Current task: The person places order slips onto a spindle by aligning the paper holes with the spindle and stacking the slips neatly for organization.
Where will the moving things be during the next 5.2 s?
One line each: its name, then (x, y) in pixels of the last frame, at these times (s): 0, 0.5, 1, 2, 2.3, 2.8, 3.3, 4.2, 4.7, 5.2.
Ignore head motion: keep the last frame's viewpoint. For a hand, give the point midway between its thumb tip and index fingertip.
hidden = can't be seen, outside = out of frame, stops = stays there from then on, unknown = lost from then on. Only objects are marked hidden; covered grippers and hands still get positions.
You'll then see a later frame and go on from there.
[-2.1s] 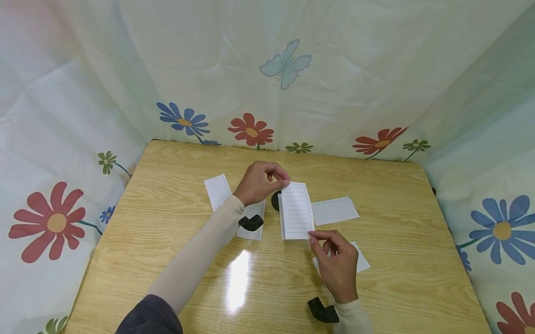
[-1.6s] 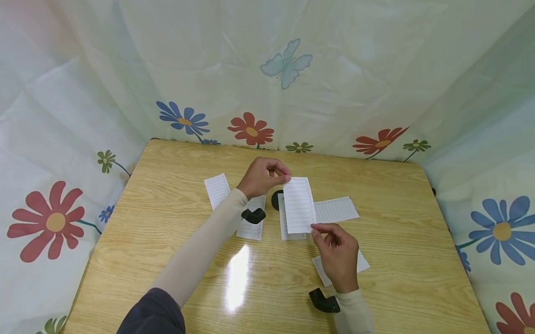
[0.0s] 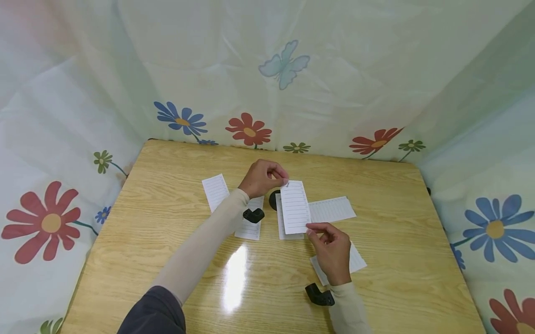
white lined order slip: (295, 207) (294, 212) (293, 214) (291, 216) (291, 217) (292, 217) (292, 217) (295, 213) stops
left hand: (299, 180) (297, 186) (295, 190) (294, 193) (294, 193) (294, 194) (294, 194) (282, 190) (266, 187) (259, 191)
right hand: (320, 228) (317, 231) (314, 233) (313, 235) (313, 235) (315, 234) (314, 235) (310, 232) (291, 230) (276, 231)

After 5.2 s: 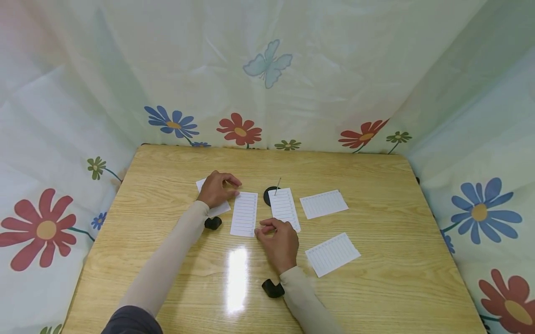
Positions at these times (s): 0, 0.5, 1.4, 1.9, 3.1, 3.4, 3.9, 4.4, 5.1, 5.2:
white lined order slip: (244, 214) (244, 214) (245, 213) (245, 213) (256, 210) (259, 209) (268, 205) (279, 202) (289, 199) (290, 198)
left hand: (252, 189) (251, 191) (251, 193) (251, 193) (256, 188) (257, 186) (261, 181) (271, 176) (283, 173) (284, 172)
right hand: (270, 227) (266, 228) (266, 229) (267, 229) (280, 225) (284, 224) (293, 220) (304, 216) (315, 213) (317, 212)

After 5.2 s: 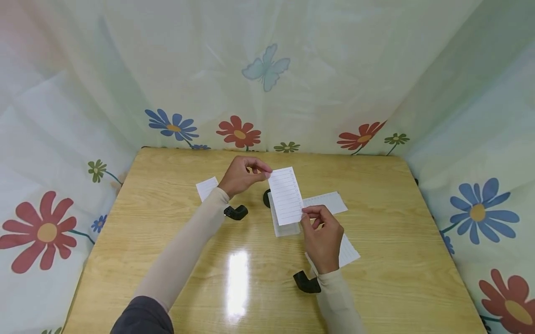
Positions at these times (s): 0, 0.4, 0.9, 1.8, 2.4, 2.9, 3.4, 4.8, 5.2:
white lined order slip: (286, 196) (287, 196) (286, 196) (285, 197) (285, 198) (283, 205) (280, 211) stops
left hand: (283, 174) (287, 173) (288, 173) (288, 174) (288, 175) (285, 182) (284, 190) (279, 191) (266, 187)
right hand: (316, 213) (317, 212) (318, 212) (316, 213) (315, 214) (313, 219) (309, 225) (308, 225) (290, 217)

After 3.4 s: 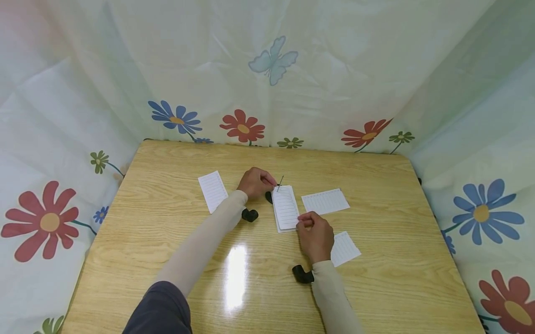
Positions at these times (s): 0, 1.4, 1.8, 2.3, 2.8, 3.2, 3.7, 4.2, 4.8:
left hand: (286, 187) (282, 188) (269, 183) (251, 177) (232, 176) (221, 174) (213, 175) stops
right hand: (311, 222) (310, 222) (292, 213) (274, 209) (261, 206) (253, 203) (245, 202) stops

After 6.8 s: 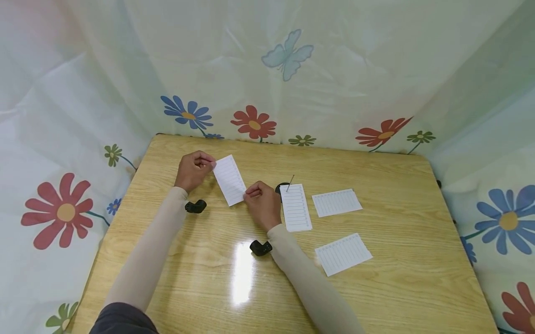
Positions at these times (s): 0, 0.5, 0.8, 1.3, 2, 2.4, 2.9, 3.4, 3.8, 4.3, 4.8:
white lined order slip: (230, 180) (241, 180) (253, 179) (273, 182) (294, 184) (302, 188) (303, 191) (304, 193) (302, 194) (299, 200) (293, 204)
left hand: (227, 162) (237, 159) (249, 156) (271, 156) (293, 158) (301, 161) (304, 164) (305, 167) (303, 169) (300, 176) (297, 181)
right hand: (257, 194) (269, 196) (281, 197) (301, 201) (321, 206) (330, 207) (331, 210) (331, 213) (329, 215) (324, 219) (318, 223)

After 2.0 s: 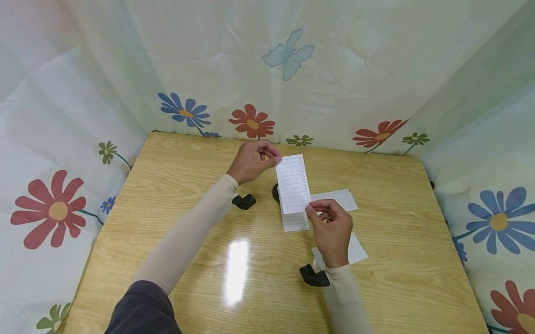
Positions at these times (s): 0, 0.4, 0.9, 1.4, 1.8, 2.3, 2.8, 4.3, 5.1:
white lined order slip: (293, 184) (302, 188) (306, 190) (310, 189) (308, 190) (302, 195) (297, 201) (295, 206) (307, 216)
left hand: (292, 158) (300, 161) (303, 164) (304, 166) (302, 169) (299, 176) (295, 181) (292, 186) (294, 162)
right hand: (320, 205) (328, 207) (330, 210) (329, 212) (327, 214) (322, 218) (315, 222) (311, 230) (328, 219)

